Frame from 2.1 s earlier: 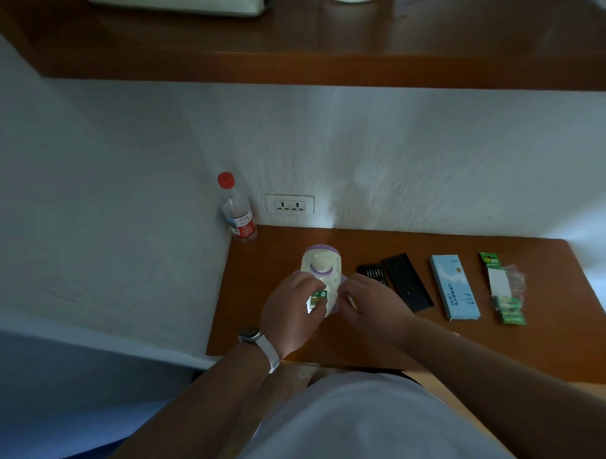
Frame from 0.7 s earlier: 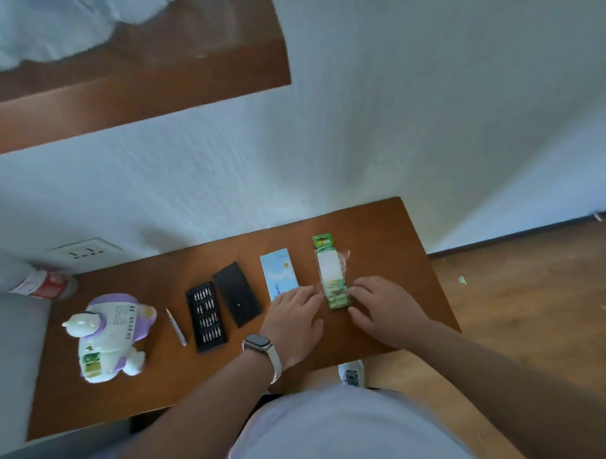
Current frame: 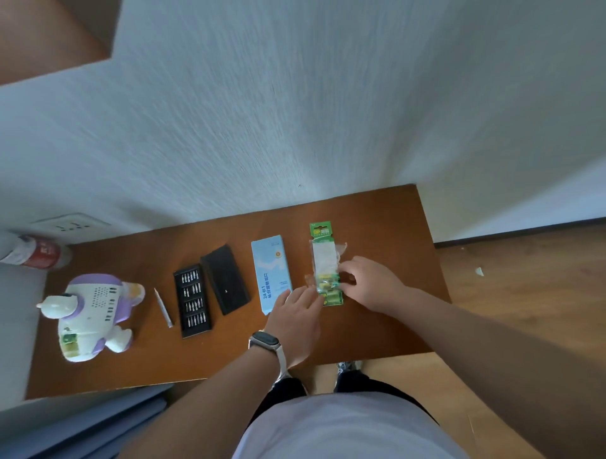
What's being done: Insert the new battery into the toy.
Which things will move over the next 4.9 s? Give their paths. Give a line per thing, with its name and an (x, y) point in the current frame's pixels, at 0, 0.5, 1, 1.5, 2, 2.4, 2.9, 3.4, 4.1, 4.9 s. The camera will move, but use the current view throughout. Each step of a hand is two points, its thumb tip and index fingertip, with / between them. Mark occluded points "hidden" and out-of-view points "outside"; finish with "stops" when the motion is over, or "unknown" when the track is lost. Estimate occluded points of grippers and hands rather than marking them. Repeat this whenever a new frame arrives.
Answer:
green and gold battery: (328, 280) (328, 280) (328, 280) (333, 276) (337, 273) (344, 278) (351, 268) (302, 271) (106, 325) (47, 370)
green and gold battery: (329, 286) (329, 286) (329, 286) (337, 271) (340, 270) (349, 275) (358, 267) (312, 274) (123, 324) (52, 374)
left hand: (318, 317)/(324, 293) (319, 317)/(323, 297) (321, 316)/(322, 299) (319, 317)/(323, 296) (319, 318)/(323, 292) (321, 317)/(323, 294) (329, 303)/(332, 275) (296, 277)/(290, 264) (105, 330)/(82, 325) (57, 366)/(30, 362)
right hand: (336, 282)/(333, 272) (341, 284)/(336, 282) (334, 280)/(338, 278) (333, 279)/(337, 277) (334, 277)/(344, 270) (343, 283)/(354, 279) (348, 277)/(361, 283) (299, 287)/(311, 295) (113, 340)/(119, 345) (58, 384)/(31, 396)

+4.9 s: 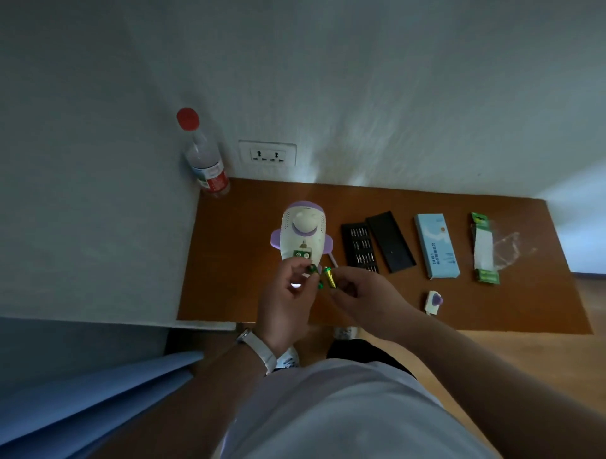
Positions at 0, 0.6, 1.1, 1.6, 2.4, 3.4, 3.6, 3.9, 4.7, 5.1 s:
green and gold battery: (314, 274) (291, 269) (285, 262) (294, 277) (293, 265) (297, 264) (297, 265) hidden hidden hidden
green and gold battery: (329, 277) (318, 271) (312, 266) (313, 264) (314, 263) (305, 264) (306, 266) (305, 265) (317, 262) (324, 262)
left hand: (316, 274)/(314, 261) (293, 268)/(289, 260) (291, 268)/(279, 262) (298, 282)/(290, 267) (296, 272)/(292, 261) (301, 273)/(293, 257) (295, 265)/(287, 251) (296, 255)/(285, 242) (302, 249)/(283, 241) (311, 241)/(301, 238)
right hand: (325, 289)/(320, 292) (316, 280)/(315, 280) (313, 277)/(315, 272) (309, 276)/(309, 267) (310, 274)/(311, 263) (309, 274)/(310, 265) (313, 268)/(317, 256) (307, 256)/(319, 244) (318, 253)/(325, 230) (327, 252)/(331, 228)

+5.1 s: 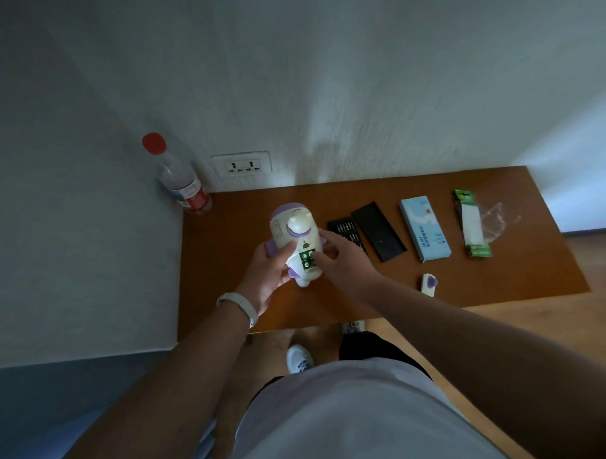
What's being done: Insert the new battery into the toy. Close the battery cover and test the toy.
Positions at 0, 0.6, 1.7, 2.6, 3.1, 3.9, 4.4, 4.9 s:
white and purple toy airplane: (296, 241) (328, 244) (402, 252) (471, 212) (552, 170) outside outside outside
green and gold battery: hidden (338, 272) (407, 280) (469, 239) (544, 209) outside hidden hidden
green and gold battery: (312, 262) (346, 270) (419, 275) (486, 234) (568, 203) hidden hidden hidden
white and purple battery cover: (429, 285) (429, 285) (433, 284) (524, 217) outside outside outside outside
left hand: (296, 243)/(287, 242) (332, 252)/(314, 237) (410, 257)/(367, 245) (478, 215)/(425, 203) (578, 171)/(488, 161) outside/(561, 139) outside/(559, 143) outside/(544, 136)
right hand: (313, 252)/(314, 227) (347, 258)/(348, 231) (426, 293)/(432, 285) (521, 221)/(495, 206) outside outside outside outside

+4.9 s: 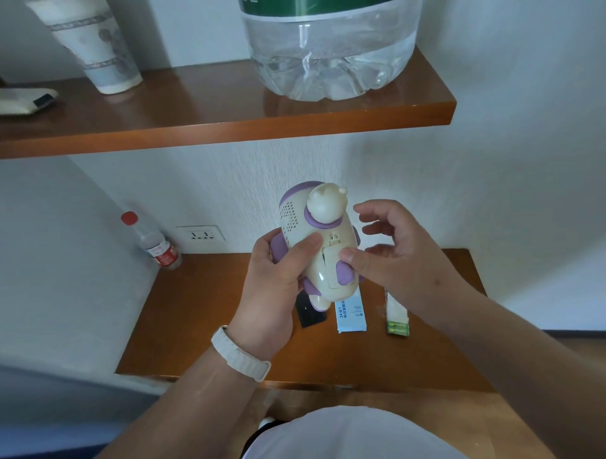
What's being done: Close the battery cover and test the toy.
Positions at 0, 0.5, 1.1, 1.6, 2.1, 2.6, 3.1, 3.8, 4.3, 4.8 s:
white and purple toy airplane: (318, 240) (322, 237) (320, 235) (320, 239) (332, 234) (328, 228) (321, 225) (320, 220) (319, 218) (311, 219)
white and purple battery cover: (341, 267) (343, 276) (341, 273) (338, 273) (349, 268) (340, 247) (334, 235) (342, 240) (343, 235) (339, 238)
left hand: (319, 241)/(301, 228) (335, 255)/(307, 222) (333, 254)/(303, 216) (328, 255)/(307, 220) (341, 252)/(317, 215) (331, 229)/(317, 215) (315, 218)/(317, 217) (325, 221)/(308, 208) (326, 221)/(302, 204) (317, 223)/(292, 202)
right hand: (340, 250)/(350, 208) (339, 258)/(340, 211) (343, 259)/(344, 209) (341, 262)/(343, 217) (351, 258)/(354, 214) (348, 229)/(348, 199) (341, 231)/(335, 210) (338, 249)/(342, 225) (336, 246)/(339, 220) (332, 251)/(334, 220)

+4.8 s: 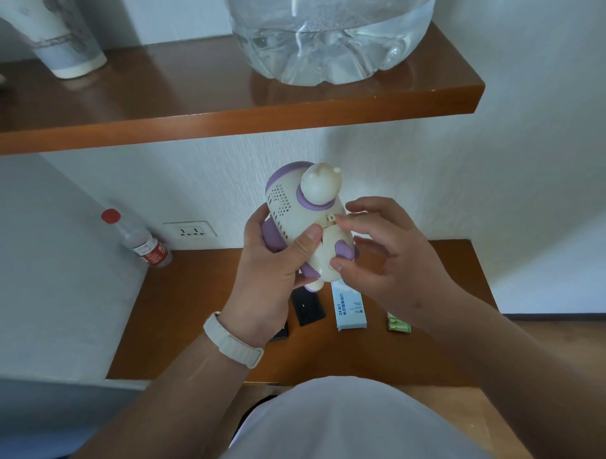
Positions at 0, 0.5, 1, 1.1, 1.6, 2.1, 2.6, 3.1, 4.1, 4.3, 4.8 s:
white and purple toy airplane: (309, 221) (309, 218) (315, 220) (313, 221) (271, 231) (198, 231) (156, 238) (139, 252) (156, 264) (159, 264) (170, 258)
white and purple battery cover: (341, 243) (333, 250) (335, 260) (333, 262) (278, 263) (182, 263) (130, 267) (103, 281) (125, 299) (129, 298) (144, 285)
left hand: (316, 229)/(288, 201) (326, 230)/(289, 194) (326, 232)/(295, 192) (324, 233)/(293, 192) (277, 242)/(263, 205) (197, 252)/(200, 211) (156, 256)/(163, 217) (126, 264)/(152, 230) (151, 281)/(162, 242) (156, 282)/(166, 244) (157, 273)/(176, 238)
right hand: (333, 258)/(335, 223) (334, 252)/(329, 220) (338, 233)/(336, 192) (335, 236)/(332, 193) (288, 242)/(287, 211) (197, 245)/(211, 216) (140, 252)/(179, 225) (117, 265)/(168, 239) (140, 282)/(181, 251) (142, 283)/(185, 252) (159, 273)/(200, 246)

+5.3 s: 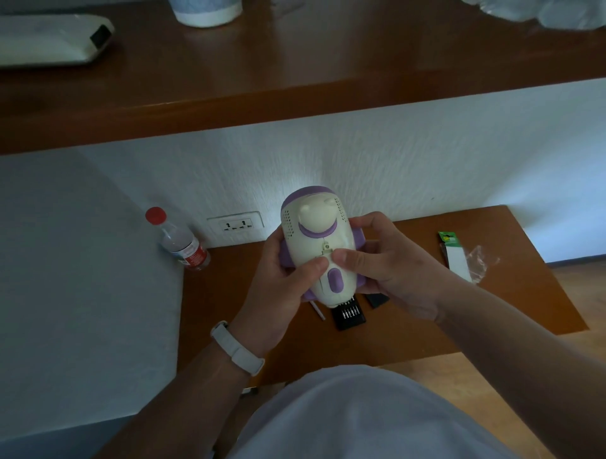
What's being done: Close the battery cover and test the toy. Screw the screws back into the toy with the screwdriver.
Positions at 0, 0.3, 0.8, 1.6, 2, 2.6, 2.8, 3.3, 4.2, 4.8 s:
white and purple toy airplane: (320, 244) (326, 239) (323, 242) (280, 306) (272, 306) stops
white and purple battery cover: (333, 274) (342, 271) (339, 273) (290, 329) (279, 328) stops
thin silver screwdriver: (318, 310) (318, 310) (318, 310) hidden hidden (309, 299) (310, 300) (337, 295) (459, 296) (480, 308)
left hand: (323, 262)/(308, 225) (330, 256)/(313, 219) (327, 258)/(311, 223) (285, 320)/(271, 287) (273, 321)/(257, 294) (269, 320)/(256, 308) (264, 326)/(252, 314) (288, 372)/(292, 373) (371, 284)/(366, 280) (359, 285)/(357, 282)
right hand: (338, 260)/(339, 227) (344, 255)/(346, 224) (341, 257)/(343, 226) (288, 313)/(290, 286) (278, 314)/(286, 290) (313, 309)/(320, 307) (314, 311)/(318, 313) (338, 313)/(347, 314) (456, 316)/(464, 321) (476, 331)/(488, 337)

